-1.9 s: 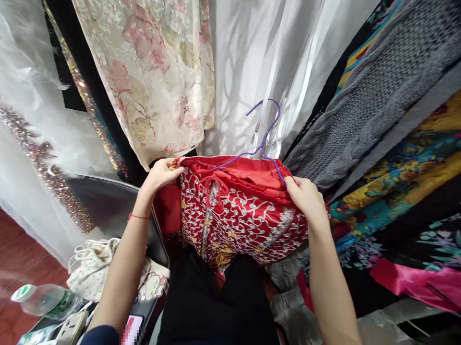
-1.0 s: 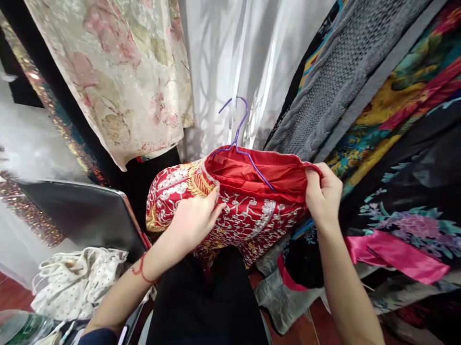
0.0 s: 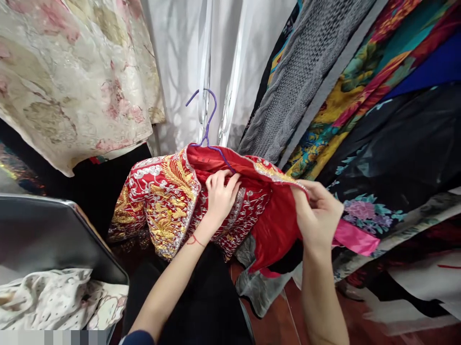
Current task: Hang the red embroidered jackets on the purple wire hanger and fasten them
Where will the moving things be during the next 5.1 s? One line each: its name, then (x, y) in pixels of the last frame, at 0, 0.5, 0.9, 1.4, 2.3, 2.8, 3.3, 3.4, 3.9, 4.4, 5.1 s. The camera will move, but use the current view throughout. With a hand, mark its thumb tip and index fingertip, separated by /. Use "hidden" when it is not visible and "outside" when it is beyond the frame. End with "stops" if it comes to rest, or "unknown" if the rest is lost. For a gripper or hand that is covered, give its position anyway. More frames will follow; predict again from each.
red jacket with gold and silver embroidery: (180, 196) (181, 198) (185, 202) (211, 201) (204, 200) (199, 199) (201, 201) (201, 201) (204, 198) (204, 197) (205, 194)
left hand: (237, 184)/(236, 178) (244, 242)/(238, 221) (236, 237)/(239, 234) (214, 208)/(217, 209) (200, 232)/(202, 233) (183, 205)/(180, 209) (179, 222)/(177, 226) (192, 226)/(190, 231) (196, 226)/(196, 228) (200, 218)/(197, 222) (186, 231)/(185, 232)
right hand: (292, 187)/(290, 188) (238, 218)/(233, 214) (251, 192)/(243, 197) (258, 174)/(276, 193) (253, 194)/(246, 190) (245, 193)/(253, 189) (195, 195)/(213, 189) (199, 186)/(210, 187) (211, 186)/(205, 177) (204, 164)/(201, 162) (202, 240)/(202, 244)

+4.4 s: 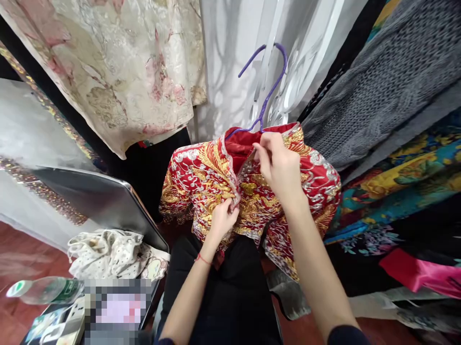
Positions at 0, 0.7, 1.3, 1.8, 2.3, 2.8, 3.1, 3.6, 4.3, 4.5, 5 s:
red jacket with gold and silver embroidery: (245, 190) (241, 182) (241, 181) (247, 185) (249, 182) (248, 181) (248, 184) (247, 186) (246, 188) stops
left hand: (236, 209)/(232, 213) (219, 218)/(218, 218) (223, 244)/(224, 242) (238, 253)/(237, 251) (242, 258)/(240, 266) (243, 261)/(243, 266) (239, 262)/(237, 269) (244, 264)/(243, 270) (241, 266)/(236, 260) (236, 263)/(232, 257) (238, 269)/(236, 262)
right hand: (253, 151)/(248, 149) (235, 230)/(234, 234) (233, 245)/(235, 243) (241, 259)/(241, 271) (250, 269)/(248, 270) (250, 268)/(250, 270) (246, 269)/(247, 258) (247, 263)/(251, 274) (244, 268)/(245, 273) (238, 280)/(234, 284) (240, 269)/(241, 279)

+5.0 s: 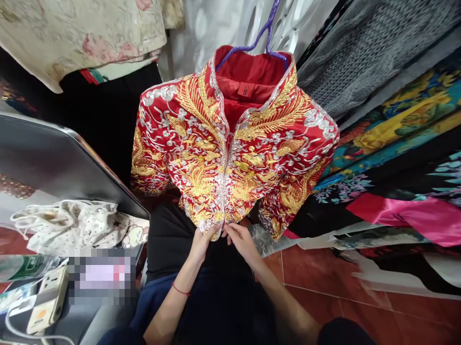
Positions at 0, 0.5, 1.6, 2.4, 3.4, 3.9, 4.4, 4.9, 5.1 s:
left hand: (221, 226)/(219, 221) (222, 226)/(219, 219) (221, 229)/(219, 236) (220, 214)/(218, 210) (221, 183)/(216, 185) (221, 120)/(221, 117) (178, 95)/(173, 80) (179, 85)/(172, 92) (173, 102)/(163, 110)
right hand: (224, 226)/(224, 234) (223, 225)/(226, 230) (228, 207)/(230, 212) (223, 192)/(224, 197) (230, 130)/(230, 142) (224, 130)/(227, 146) (291, 126)/(302, 109) (309, 111)/(300, 121) (303, 114)/(294, 130)

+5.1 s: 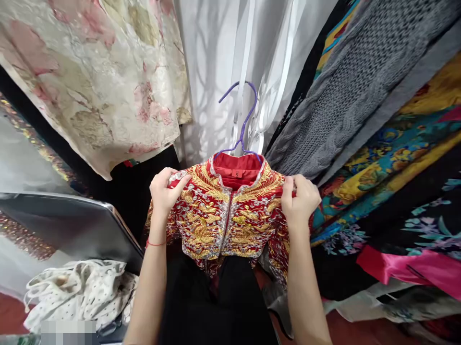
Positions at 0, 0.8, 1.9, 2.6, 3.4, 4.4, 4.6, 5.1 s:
red jacket with gold and silver embroidery: (227, 209) (230, 213) (231, 214) (234, 208) (237, 207) (236, 208) (236, 207) (238, 204)
left hand: (188, 176)/(180, 181) (190, 183)/(179, 188) (193, 189)/(183, 188) (225, 237)/(219, 249) (220, 243)/(220, 244) (212, 249)/(210, 255) (216, 249)/(214, 255) (210, 250)/(209, 261)
right hand: (288, 179)/(285, 189) (266, 208)/(269, 201) (244, 207)/(243, 212) (226, 240)/(229, 247) (226, 248)/(230, 255) (219, 258)/(223, 260) (220, 255)/(225, 260) (215, 264)/(225, 269)

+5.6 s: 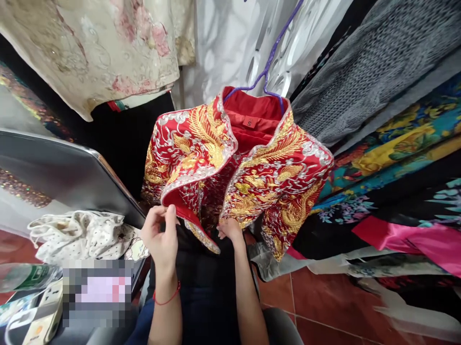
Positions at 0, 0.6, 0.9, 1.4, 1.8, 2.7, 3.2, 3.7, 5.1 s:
red jacket with gold and silver embroidery: (238, 168) (234, 168) (243, 179) (260, 180) (270, 186) (392, 234) (278, 220) (241, 268) hidden
left hand: (175, 207)/(175, 216) (204, 191)/(198, 188) (207, 160)/(187, 139) (182, 115)/(166, 99) (172, 102)/(177, 110) (278, 173)/(288, 141) (258, 265)/(242, 222) (213, 261)/(218, 239) (97, 327)/(105, 293)

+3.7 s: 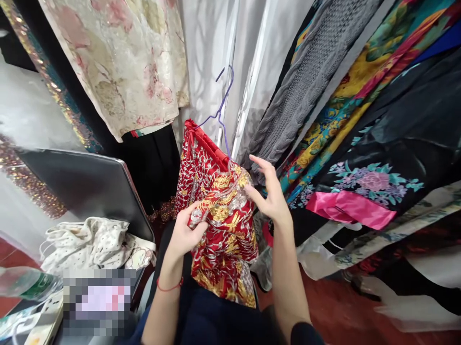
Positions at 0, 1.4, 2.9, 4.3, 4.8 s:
red jacket with gold and silver embroidery: (225, 228) (195, 301) (68, 166) (113, 184) (59, 180)
left hand: (205, 224)/(208, 212) (159, 195)/(157, 193) (1, 122)/(18, 119) (117, 170)/(126, 158) (93, 196)/(93, 176)
right hand: (246, 187)/(246, 165) (247, 277)/(234, 279) (104, 173)/(80, 167) (143, 172)/(143, 156) (113, 167)/(96, 153)

